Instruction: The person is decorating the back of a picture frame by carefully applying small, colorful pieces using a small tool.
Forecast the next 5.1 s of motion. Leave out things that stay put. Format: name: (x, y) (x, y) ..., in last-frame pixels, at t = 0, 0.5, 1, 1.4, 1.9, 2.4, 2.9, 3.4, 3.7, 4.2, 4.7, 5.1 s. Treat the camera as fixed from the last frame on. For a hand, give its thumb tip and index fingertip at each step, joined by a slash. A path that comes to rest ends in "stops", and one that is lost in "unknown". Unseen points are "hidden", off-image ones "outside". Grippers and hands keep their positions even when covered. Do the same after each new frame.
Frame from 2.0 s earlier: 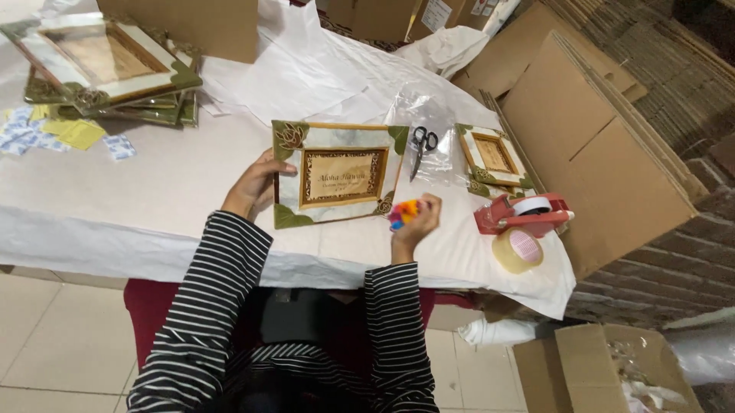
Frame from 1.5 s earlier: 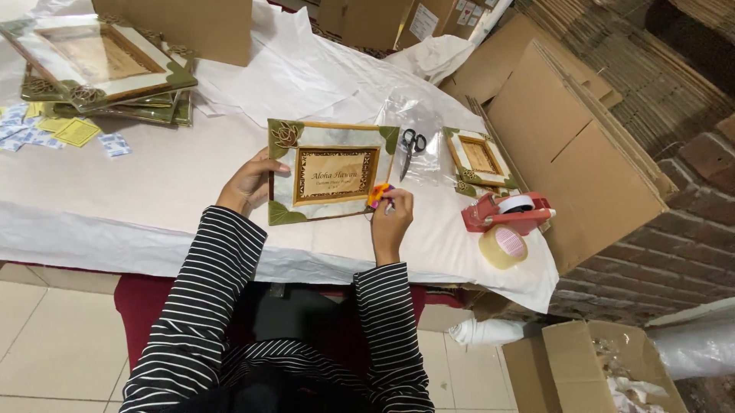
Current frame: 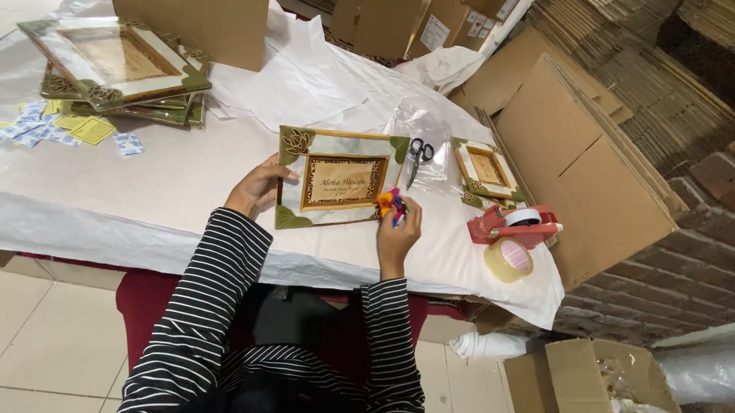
small pink multicolored cloth: (390, 205) (335, 207) (312, 211) (367, 203) (374, 174) (313, 179) (326, 207) (362, 211) (331, 216) (312, 221) (306, 217) (305, 206)
left hand: (299, 180)/(310, 149) (295, 183)/(309, 150) (292, 184)/(305, 155) (290, 185)/(304, 152) (290, 191)/(304, 155) (282, 192)/(293, 161) (292, 188)/(304, 158) stops
right hand: (396, 211)/(398, 200) (334, 219)/(331, 210) (307, 224)/(296, 216) (370, 218)/(363, 210) (377, 175)/(376, 162) (302, 182)/(304, 170) (319, 224)/(311, 218) (348, 228)/(341, 220) (306, 232)/(299, 217) (292, 237)/(285, 235) (286, 229)/(274, 226) (297, 214)/(291, 204)

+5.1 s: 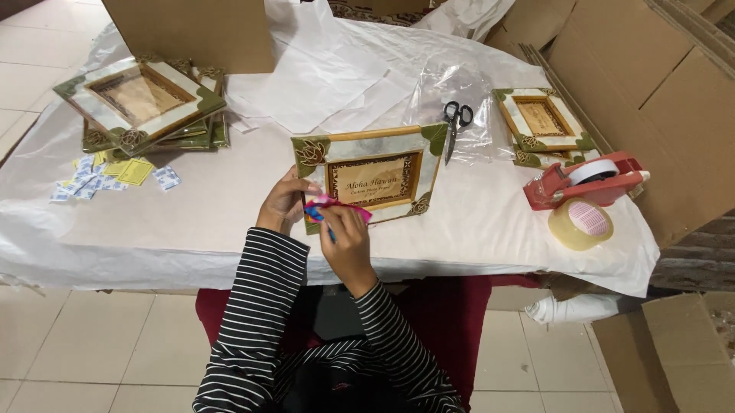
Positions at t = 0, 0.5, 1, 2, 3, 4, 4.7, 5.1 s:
white and gold picture frame with green corners and yellow back: (370, 178) (369, 178) (370, 180) (370, 186) (369, 183) (367, 182) (375, 181) (335, 227)
small pink multicolored cloth: (331, 209) (323, 185) (351, 145) (433, 129) (419, 183) (421, 187) (421, 203) (384, 257)
left hand: (316, 191)/(324, 159) (311, 164)/(314, 184) (326, 183)/(304, 169) (327, 183)/(305, 170) (325, 183)/(306, 170) (324, 180)/(304, 165) (314, 173)/(302, 149) (271, 199)/(272, 177)
right hand: (325, 217)/(316, 210) (326, 197)/(318, 188) (351, 162)/(345, 142) (432, 140)/(425, 135) (456, 153)/(436, 145) (457, 153)/(431, 171) (460, 187)/(451, 176) (381, 255)/(379, 254)

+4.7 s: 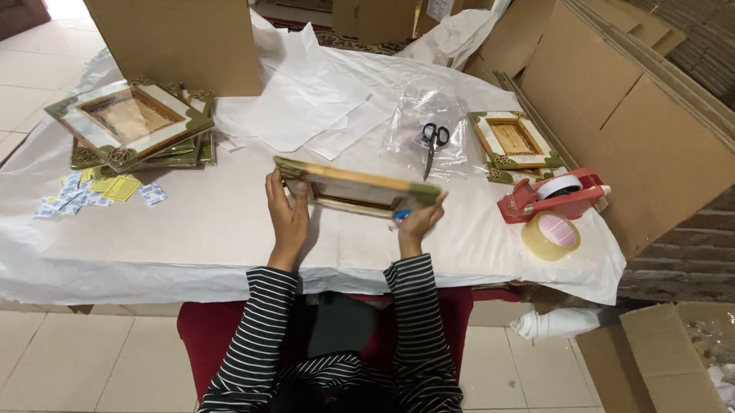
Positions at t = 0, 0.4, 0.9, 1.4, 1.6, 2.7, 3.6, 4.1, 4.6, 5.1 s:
white and gold picture frame with green corners and yellow back: (357, 193) (320, 237) (313, 247) (312, 247) (309, 246) (310, 242) (312, 246) (301, 255) (301, 246) (305, 251)
small pink multicolored cloth: (402, 215) (366, 265) (404, 269) (322, 262) (336, 246) (296, 259) (296, 217) (293, 179) (321, 200) (322, 191)
left hand: (299, 184)/(288, 162) (257, 210)/(259, 190) (260, 224)/(268, 210) (260, 225)/(268, 212) (261, 226)/(262, 215) (260, 226)/(260, 211) (256, 219)/(272, 206) (260, 226)/(266, 210) (256, 230)/(255, 202) (259, 231)/(258, 205)
right hand: (438, 198)/(430, 189) (363, 262)/(362, 262) (440, 254)/(434, 256) (327, 276)/(324, 271) (340, 278)/(333, 256) (292, 306)/(288, 271) (277, 260)/(295, 225) (281, 208)/(294, 185) (307, 237)/(318, 206) (308, 220)/(321, 199)

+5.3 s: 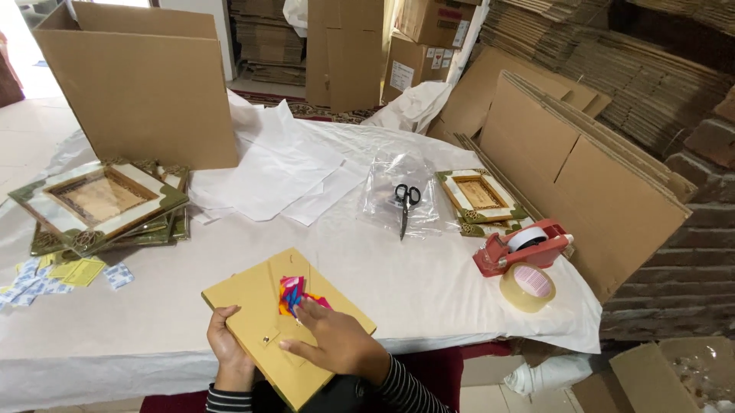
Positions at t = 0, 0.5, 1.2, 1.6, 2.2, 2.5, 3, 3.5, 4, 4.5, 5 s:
small pink multicolored cloth: (297, 296) (265, 263) (236, 288) (221, 307) (206, 291) (214, 301) (279, 330) (288, 326) (325, 308) (294, 347) (325, 295)
left hand: (236, 308)/(234, 282) (237, 307)/(240, 292) (213, 298)/(234, 285) (203, 290)/(232, 283) (195, 305)/(210, 288) (200, 303)/(220, 288) (249, 306)/(243, 306) (253, 317)/(241, 320) (246, 315)/(243, 300) (243, 313)/(240, 304) (244, 312)/(243, 295)
right hand: (284, 347)/(297, 307) (240, 304)/(260, 270) (225, 350)/(236, 301) (217, 388)/(219, 331) (200, 358)/(203, 309) (211, 369)/(213, 319) (270, 400)/(280, 352) (257, 404)/(284, 338) (308, 369)/(327, 325) outside/(294, 363) (324, 343)/(334, 310)

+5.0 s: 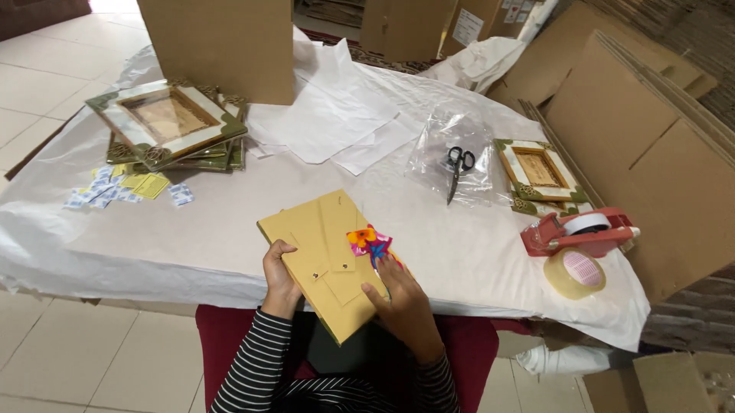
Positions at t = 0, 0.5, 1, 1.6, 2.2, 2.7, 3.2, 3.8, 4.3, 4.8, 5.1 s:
small pink multicolored cloth: (372, 245) (335, 272) (292, 225) (264, 231) (312, 200) (329, 209) (356, 241) (342, 205) (346, 200) (371, 248) (369, 270)
left hand: (295, 248)/(294, 232) (286, 232)/(294, 222) (256, 229)/(286, 217) (262, 229)/(287, 217) (262, 226)/(282, 215) (296, 246)/(285, 232) (305, 247)/(289, 226) (313, 244)/(293, 225) stops
right hand: (366, 289)/(378, 260) (335, 320)/(335, 291) (279, 276)/(292, 238) (266, 285)/(262, 242) (289, 241)/(311, 211) (354, 220)/(343, 204) (329, 266)/(327, 242) (318, 231)/(320, 208) (332, 213)/(328, 193) (370, 273)/(350, 255) (367, 297)/(352, 294)

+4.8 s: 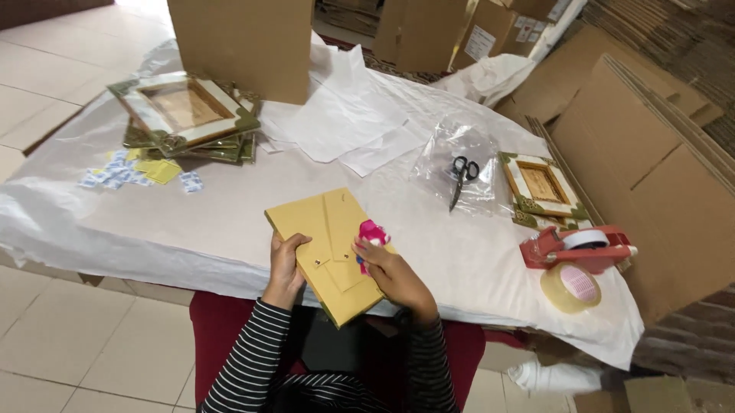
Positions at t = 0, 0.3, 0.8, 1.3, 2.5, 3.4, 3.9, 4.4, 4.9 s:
small pink multicolored cloth: (370, 240) (367, 260) (367, 268) (347, 283) (366, 281) (364, 285) (365, 273) (354, 275) (350, 274)
left hand: (311, 235)/(293, 218) (310, 237)/(295, 216) (314, 235)/(301, 214) (314, 235)/(303, 216) (315, 232)/(304, 214) (308, 220)/(302, 210) stops
right hand: (368, 264)/(349, 245) (363, 286)/(349, 282) (326, 331)/(341, 294) (326, 318)/(321, 308) (317, 333)/(341, 294) (337, 322)/(339, 295) (344, 281)/(338, 262) (328, 276)/(332, 260) (326, 275)/(332, 262)

